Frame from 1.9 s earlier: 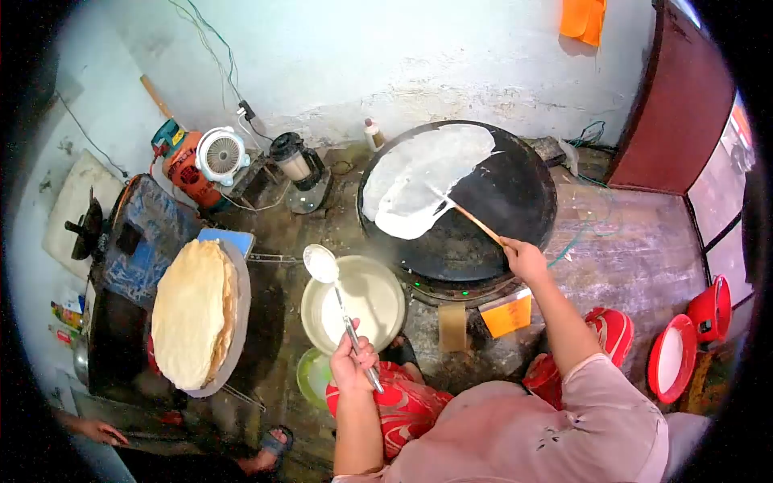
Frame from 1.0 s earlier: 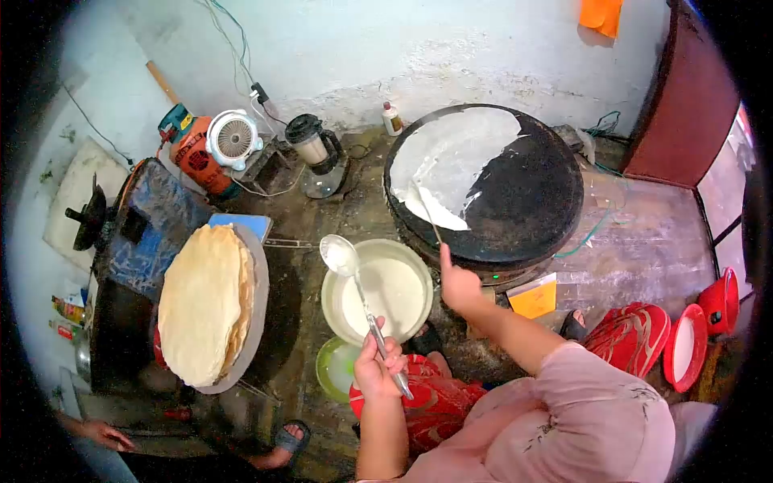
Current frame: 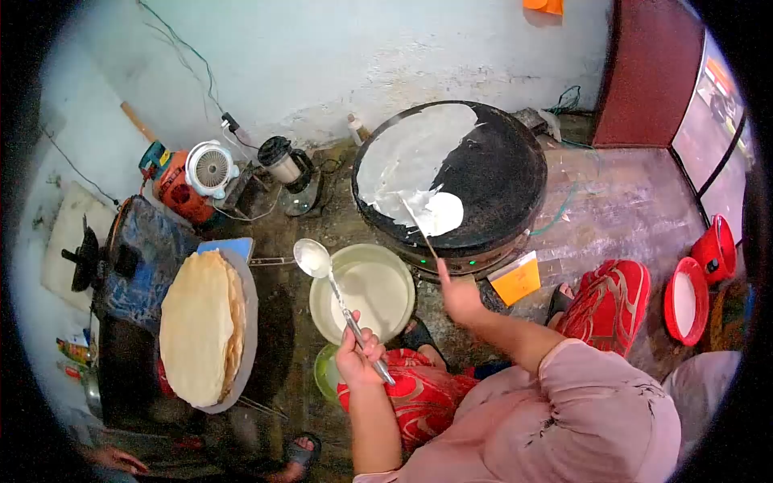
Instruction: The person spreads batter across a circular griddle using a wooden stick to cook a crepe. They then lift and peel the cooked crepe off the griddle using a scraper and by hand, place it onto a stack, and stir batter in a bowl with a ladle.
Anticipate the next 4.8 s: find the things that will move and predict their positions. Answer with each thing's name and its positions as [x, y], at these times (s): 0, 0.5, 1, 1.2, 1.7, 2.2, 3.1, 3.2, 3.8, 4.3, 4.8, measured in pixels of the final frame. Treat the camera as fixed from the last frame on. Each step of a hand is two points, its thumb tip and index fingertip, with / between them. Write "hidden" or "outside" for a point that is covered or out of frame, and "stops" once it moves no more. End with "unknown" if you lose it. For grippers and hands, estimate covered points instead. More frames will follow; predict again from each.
wooden spreading stick: [429, 243] [494, 218] [524, 201] [510, 237] [543, 201] [545, 156] [517, 120] [521, 132] [522, 127] [531, 123] [503, 158]
metal ladle: [341, 304] [350, 302] [362, 289] [367, 284] [380, 270] [390, 254] [390, 248] [389, 248] [385, 248] [386, 252] [380, 263]
left hand: [344, 330]/[353, 314] [352, 325]/[363, 311] [363, 314]/[375, 301] [368, 308]/[378, 295] [382, 292]/[390, 279] [392, 274]/[399, 264] [392, 266]/[398, 256] [392, 266]/[397, 257] [389, 270]/[396, 261] [390, 275]/[397, 263] [384, 285]/[392, 273]
right hand: [458, 289]/[454, 257] [508, 265]/[508, 238] [541, 235]/[536, 217] [545, 254]/[534, 237] [576, 218]/[563, 203] [566, 168]/[556, 161] [539, 133]/[526, 124] [545, 139]/[531, 130] [537, 128]/[528, 127] [546, 142]/[541, 141] [519, 160]/[513, 158]

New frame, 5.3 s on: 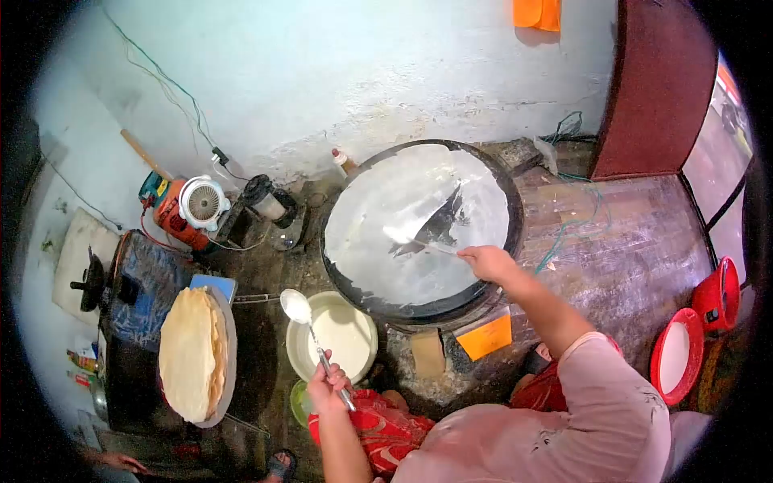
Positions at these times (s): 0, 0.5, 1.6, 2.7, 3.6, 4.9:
wooden spreading stick: [454, 251] [431, 286] [499, 239] [480, 296] [436, 335] [328, 384]
metal ladle: [316, 343] [315, 347] [314, 348] [345, 333] [398, 302] [295, 358]
left hand: [317, 364]/[326, 353] [314, 369]/[322, 358] [316, 366]/[324, 356] [345, 368]/[354, 359] [406, 333]/[410, 330] [282, 376]/[292, 368]
right hand: [472, 257]/[465, 253] [463, 295]/[450, 277] [512, 255]/[511, 245] [497, 294]/[493, 286] [450, 330]/[447, 320] [397, 372]/[389, 362]

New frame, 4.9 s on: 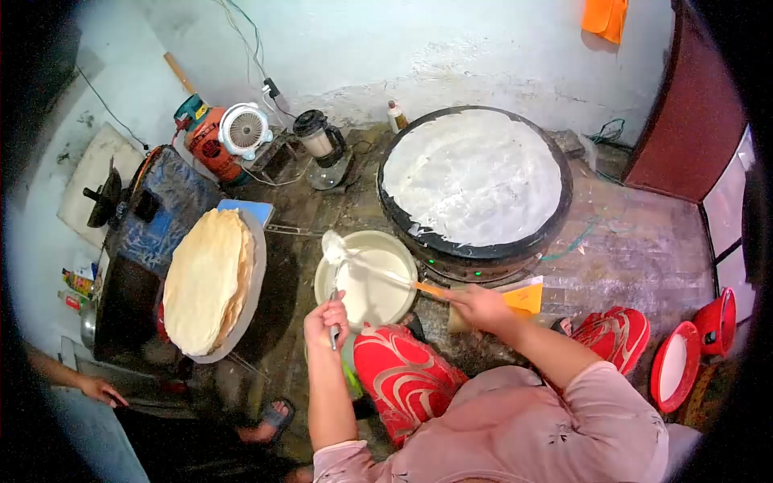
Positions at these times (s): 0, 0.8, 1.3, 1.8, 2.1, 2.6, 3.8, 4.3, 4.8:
wooden spreading stick: [423, 287] [540, 249] [543, 259] [510, 271] [503, 222] [417, 279] [403, 299] stops
metal ladle: [333, 290] [371, 304] stops
left hand: [329, 300]/[341, 292] [327, 312]/[330, 313] [414, 254]/[418, 249] [443, 265]/[446, 260] [451, 266]/[455, 261] [450, 264]/[456, 258] [385, 266]/[386, 255] [358, 414]/[355, 415] [387, 406]/[386, 400]
right hand: [459, 304]/[451, 294] [543, 278]/[548, 257] [549, 265]/[547, 251] [525, 278]/[515, 262] [510, 250]/[512, 227] [439, 287]/[435, 283] [479, 338]/[483, 336] [499, 347]/[499, 344] [496, 348]/[496, 343]

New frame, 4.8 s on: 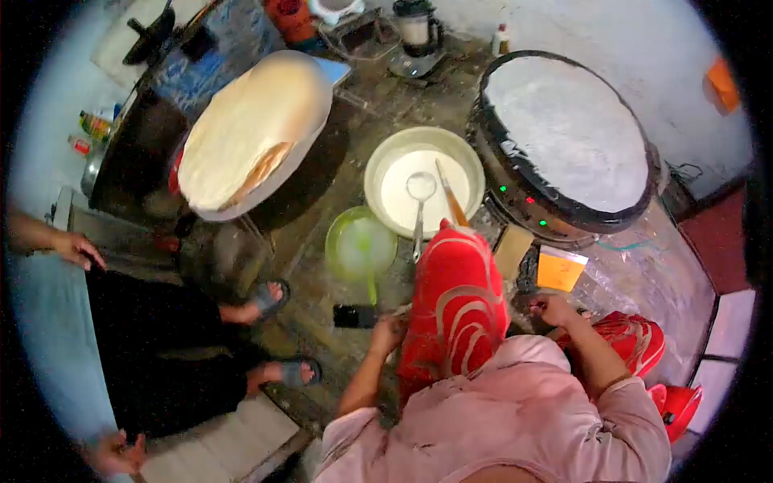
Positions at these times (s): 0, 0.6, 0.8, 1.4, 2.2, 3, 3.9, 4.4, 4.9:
wooden spreading stick: [454, 205] [454, 205] [454, 205] [454, 205] [454, 205] [454, 205] [454, 205] [454, 205] [493, 199]
white cloth: [397, 320] [582, 458] [611, 464] hidden [618, 477] [664, 447] [371, 361] [371, 331] [360, 314]
left hand: [398, 326]/[400, 318] outside outside unknown
right hand: [534, 308]/[534, 302] [608, 475]/[592, 469] outside outside unknown

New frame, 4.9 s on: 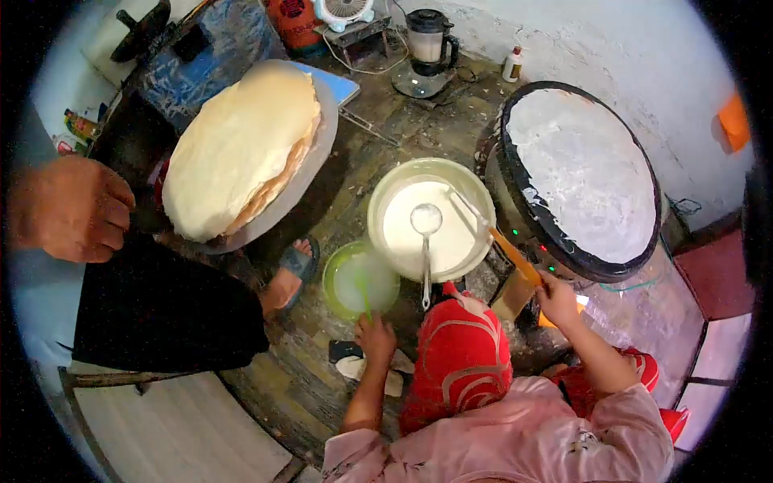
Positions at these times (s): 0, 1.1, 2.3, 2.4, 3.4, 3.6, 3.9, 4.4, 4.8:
wooden spreading stick: [507, 248] [404, 280] [405, 270] [402, 272] [475, 236] [475, 245] stops
green plastic brush: [365, 297] [357, 312] [357, 308] [385, 300] [377, 295] stops
orange scraper: [568, 310] [568, 310] [568, 310] [568, 310] [568, 310] [568, 310] [568, 310] [549, 312] [596, 331]
left hand: [387, 327]/[374, 313] [368, 328]/[368, 329] [366, 343]/[367, 347] [382, 339]/[384, 345] [392, 318]/[381, 308] [391, 321]/[382, 307] [424, 338]/[408, 318] [504, 334]/[488, 315] [586, 352]/[600, 320]
right hand: [536, 289]/[538, 271] [435, 282]/[438, 279] [436, 276]/[439, 274] [433, 275]/[437, 271] [487, 281]/[490, 261] [501, 305]/[509, 290] [558, 320]/[570, 312] [565, 318]/[575, 318] [601, 329]/[602, 329]

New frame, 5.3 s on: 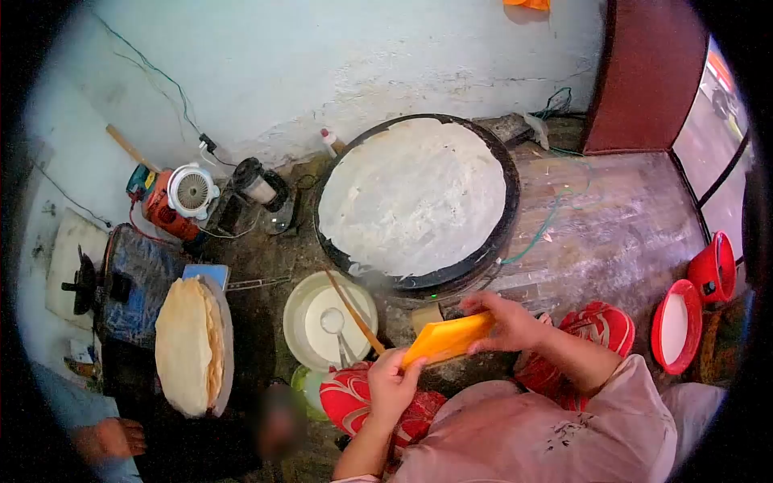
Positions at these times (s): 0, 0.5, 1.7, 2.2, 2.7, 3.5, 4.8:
orange scraper: [448, 339] [474, 263] hidden hidden [300, 229] [364, 252] [486, 263]
left hand: [424, 358]/[418, 351] [354, 371]/[331, 355] unknown
right hand: [470, 347]/[467, 312] [493, 266]/[500, 249] unknown

